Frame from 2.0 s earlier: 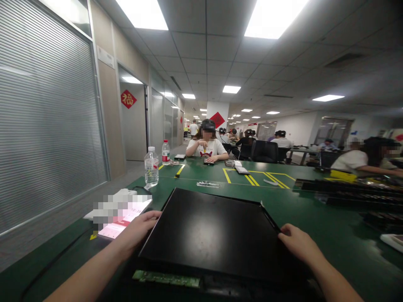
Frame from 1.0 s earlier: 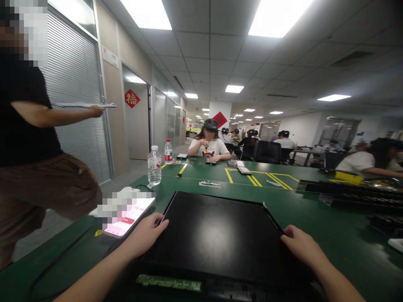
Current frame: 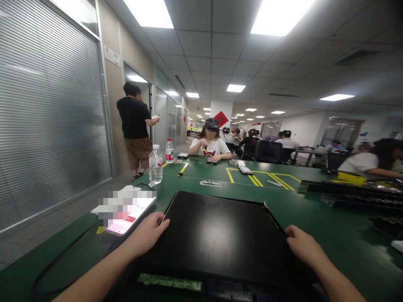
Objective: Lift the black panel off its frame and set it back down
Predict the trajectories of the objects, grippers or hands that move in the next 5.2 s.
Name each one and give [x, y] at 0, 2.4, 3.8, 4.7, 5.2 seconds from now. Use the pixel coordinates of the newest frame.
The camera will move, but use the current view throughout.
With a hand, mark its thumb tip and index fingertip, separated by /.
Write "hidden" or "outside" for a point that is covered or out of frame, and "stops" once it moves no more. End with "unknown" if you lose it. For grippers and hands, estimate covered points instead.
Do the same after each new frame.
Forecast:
black flat panel: [222, 232] [286, 204] hidden [314, 219] [309, 215]
left hand: [171, 218]/[171, 221] [167, 226]/[171, 217] [172, 233]/[177, 226] [170, 237]/[176, 229] [168, 234]/[174, 227]
right hand: [291, 241]/[285, 237] [321, 227]/[326, 223] unknown

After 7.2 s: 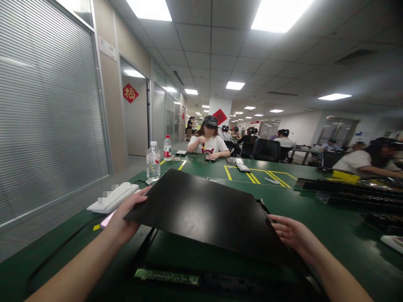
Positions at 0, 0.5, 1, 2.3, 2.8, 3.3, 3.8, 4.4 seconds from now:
black flat panel: [207, 211] [209, 214] [212, 215] [216, 220] [219, 224] [219, 225] stops
left hand: [148, 196]/[155, 186] [157, 204]/[161, 192] [159, 207]/[162, 195] [167, 208]/[166, 201] [174, 213]/[170, 206] [173, 216]/[171, 206] [176, 216]/[174, 207] [177, 217]/[176, 207]
right hand: [276, 219]/[269, 217] [279, 215]/[277, 214] [280, 216]/[278, 215] [281, 220]/[281, 217] [284, 222]/[282, 220] [284, 224]/[280, 223] [286, 224]/[280, 223] [288, 225]/[283, 226]

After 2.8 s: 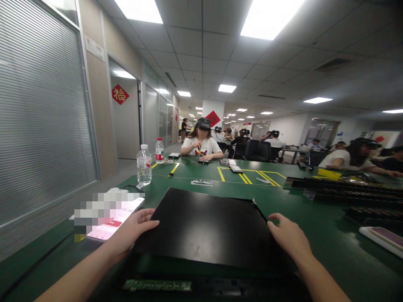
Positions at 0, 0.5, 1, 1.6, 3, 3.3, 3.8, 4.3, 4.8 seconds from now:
left hand: [162, 219]/[160, 212] [162, 222]/[160, 212] [165, 222]/[163, 213] [165, 224]/[165, 213] [160, 228]/[162, 221] [160, 228]/[163, 223] [161, 231]/[161, 227] [161, 241]/[167, 222] [153, 272]/[171, 234]

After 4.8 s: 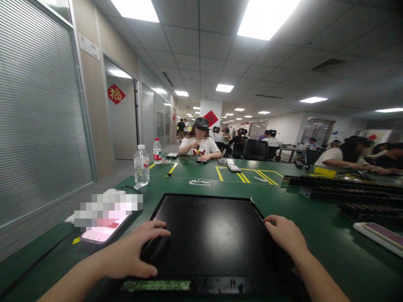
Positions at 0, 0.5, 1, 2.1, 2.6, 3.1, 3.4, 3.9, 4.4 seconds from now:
black frame with green circuit board: [210, 286] [210, 286] [210, 286] [207, 280] [207, 278] [205, 278] [203, 279] [199, 285] [199, 285]
left hand: [150, 272]/[169, 234] [148, 272]/[167, 235] [149, 228]/[149, 218] [146, 219]/[151, 212] [146, 218]/[149, 208] [147, 217]/[147, 207] [149, 215]/[148, 207] [147, 220]/[152, 214] [152, 221]/[156, 219]

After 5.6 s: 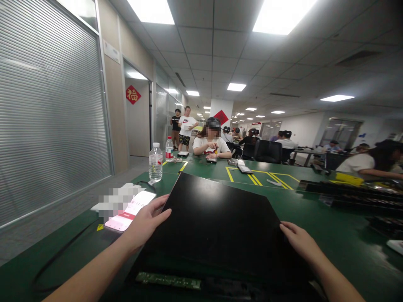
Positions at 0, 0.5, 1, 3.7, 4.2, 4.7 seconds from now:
black flat panel: [220, 221] [221, 213] [230, 212] hidden hidden hidden
left hand: [172, 209]/[175, 196] [167, 201]/[169, 193] [168, 201]/[171, 195] [177, 234]/[182, 222] [177, 236]/[182, 227] [176, 237]/[181, 227]
right hand: [281, 224]/[278, 224] [285, 220]/[279, 216] [297, 210]/[277, 213] unknown

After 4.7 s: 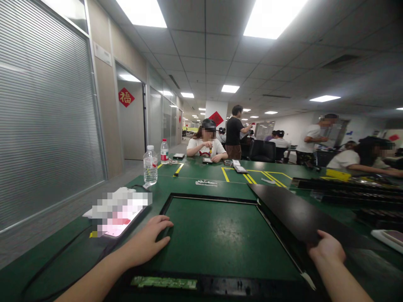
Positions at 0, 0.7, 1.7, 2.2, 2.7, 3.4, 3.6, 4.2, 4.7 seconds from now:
black flat panel: hidden [304, 213] [254, 210] [225, 209] [208, 214] [211, 220] [212, 221] [213, 223] [214, 227]
left hand: [169, 237]/[175, 227] [165, 229]/[175, 223] [165, 210]/[169, 204] [155, 206]/[161, 197] [154, 205]/[163, 195] [162, 208]/[162, 201] [167, 213]/[163, 204] [171, 218]/[167, 208] [172, 221]/[168, 212]

